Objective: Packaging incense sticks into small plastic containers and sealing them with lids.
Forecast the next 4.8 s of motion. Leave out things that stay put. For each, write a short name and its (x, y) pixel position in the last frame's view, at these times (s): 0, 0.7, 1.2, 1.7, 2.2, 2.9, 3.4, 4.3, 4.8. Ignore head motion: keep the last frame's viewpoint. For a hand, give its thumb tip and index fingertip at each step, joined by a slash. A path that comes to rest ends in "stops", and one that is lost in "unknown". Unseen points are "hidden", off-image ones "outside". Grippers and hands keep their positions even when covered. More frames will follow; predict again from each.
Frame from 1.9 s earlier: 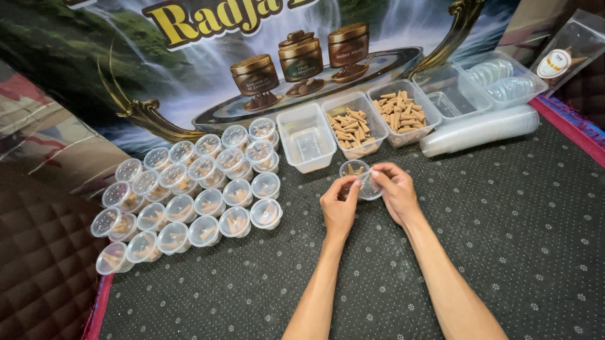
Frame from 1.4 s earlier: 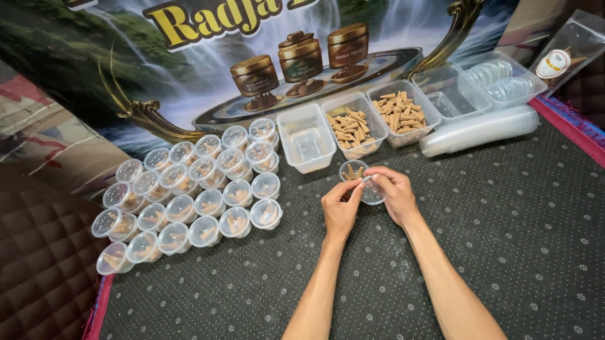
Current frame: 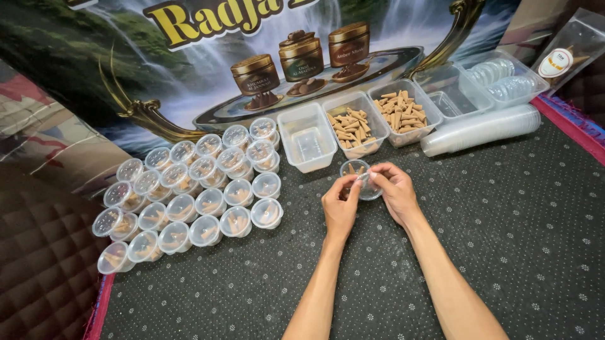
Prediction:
round clear plastic lid: (369, 186) (368, 188) (371, 190) (388, 173) (374, 168) (351, 178) (357, 171) (352, 171) (355, 176)
left hand: (359, 182)/(359, 176) (363, 183)/(362, 176) (364, 184)/(364, 179) (362, 184)/(347, 175) (371, 192)/(359, 172) (361, 187)/(342, 169) (363, 183)/(343, 164) (350, 180)/(336, 166) (350, 182)/(342, 165)
right hand: (370, 173)/(370, 167) (366, 179)/(364, 171) (369, 176)/(363, 167) (398, 162)/(400, 158) (380, 167)/(378, 149) (359, 181)/(351, 167) (371, 171)/(371, 169) (355, 181)/(364, 177) (351, 189)/(362, 164)

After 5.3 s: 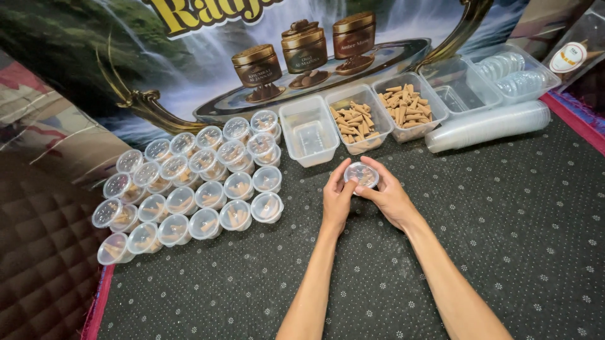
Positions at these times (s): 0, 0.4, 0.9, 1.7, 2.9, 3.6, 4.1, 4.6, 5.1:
small clear plastic cup with incense cones: (360, 178) (352, 177) (355, 177) (363, 187) (360, 189) (361, 185) (356, 183) (361, 191) (359, 185)
round clear plastic lid: (361, 175) (352, 172) (355, 172) (363, 184) (360, 186) (361, 182) (355, 179) (361, 188) (359, 182)
left hand: (356, 179)/(350, 159) (339, 168)/(341, 161) (345, 168)/(344, 158) (354, 177)/(359, 166) (345, 170)/(357, 169) (358, 176)/(354, 159) (340, 169)/(347, 166) (348, 172)/(362, 171) (350, 168)/(352, 158)
right hand: (354, 190)/(363, 157) (356, 180)/(361, 167) (353, 181)/(363, 171) (345, 203)/(354, 168) (346, 205)/(356, 179) (345, 200)/(356, 168) (353, 192)/(364, 177) (346, 207)/(351, 173) (345, 202)/(356, 159)

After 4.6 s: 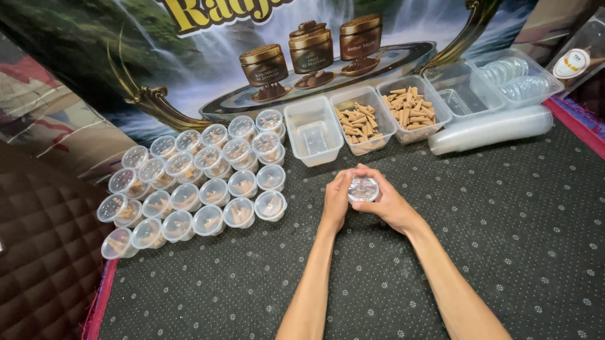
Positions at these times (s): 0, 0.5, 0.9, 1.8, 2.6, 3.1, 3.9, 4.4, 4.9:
small clear plastic cup with incense cones: (363, 192) (361, 185) (299, 173) (160, 202) (156, 198) (151, 196) stops
round clear plastic lid: (363, 189) (361, 182) (299, 168) (156, 197) (153, 194) (147, 192) stops
small clear plastic cup: hidden hidden hidden hidden hidden hidden (443, 138) (441, 136) (428, 142)
left hand: (351, 172)/(365, 172) (353, 169)/(355, 159) (282, 155)/(288, 149) (155, 202)/(135, 200) (149, 208)/(136, 201) (172, 187)/(180, 188) (443, 146)/(435, 136) (441, 150)/(431, 129) (431, 155)/(417, 138)
right hand: (348, 207)/(353, 173) (347, 202)/(359, 160) (301, 189)/(308, 158) (165, 205)/(161, 190) (163, 206)/(159, 184) (181, 186)/(174, 178) (452, 148)/(449, 137) (463, 141)/(459, 132) (465, 142)/(463, 132)

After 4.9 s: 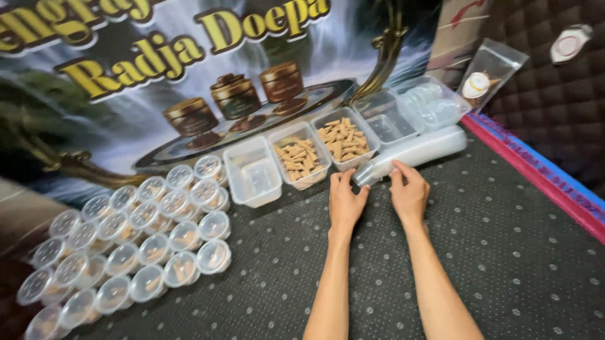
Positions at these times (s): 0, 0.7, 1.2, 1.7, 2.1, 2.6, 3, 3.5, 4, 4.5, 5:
small clear plastic cup: (363, 176) (293, 201) (293, 203) (293, 204) (294, 205) (290, 204) (291, 206) stops
left hand: (368, 188)/(354, 172) (298, 218)/(282, 203) (301, 218)/(285, 196) stops
right hand: (397, 172)/(394, 162) (387, 178)/(386, 163) (318, 166)/(316, 163) (315, 162)/(317, 164) (313, 165)/(315, 160) (292, 198)/(289, 193) (297, 205)/(295, 203) (298, 206)/(297, 203) (297, 206)/(295, 203) (295, 206)/(294, 203) (302, 154)/(301, 151)

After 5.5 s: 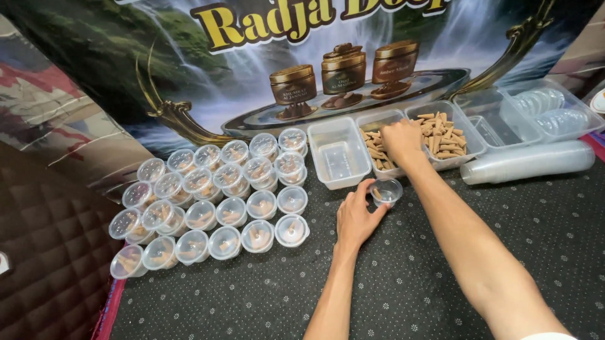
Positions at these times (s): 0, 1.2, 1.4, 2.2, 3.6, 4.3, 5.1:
tan incense cone: hidden hidden hidden hidden hidden (396, 134) (391, 192)
right hand: (384, 139)/(388, 138) (391, 187)/(390, 184) (389, 189)/(389, 186) (386, 189)/(386, 186) (380, 131)/(379, 132) (399, 143)/(396, 141) (396, 190)/(396, 187)

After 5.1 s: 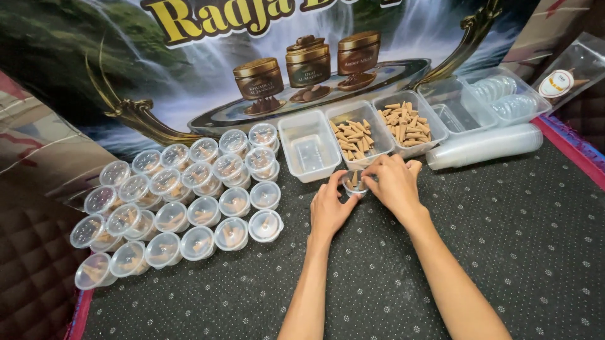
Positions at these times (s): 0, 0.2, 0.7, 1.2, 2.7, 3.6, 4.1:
small clear plastic cup: (355, 184) (355, 184) (355, 184) (356, 182) (356, 182) (362, 185) (400, 182)
tan incense cone: hidden hidden hidden hidden (365, 137) (364, 184) (404, 182)
left hand: (358, 197)/(344, 174) (358, 198)/(344, 174) (358, 199)/(344, 174) (357, 197)/(343, 174) (357, 196)/(343, 172) (364, 202)/(353, 176) (406, 198)/(393, 169)
right hand: (367, 181)/(367, 178) (366, 180)/(366, 178) (365, 180)/(366, 178) (384, 155)/(381, 153) (369, 138)/(367, 135) (371, 188)/(368, 188) (412, 184)/(407, 187)

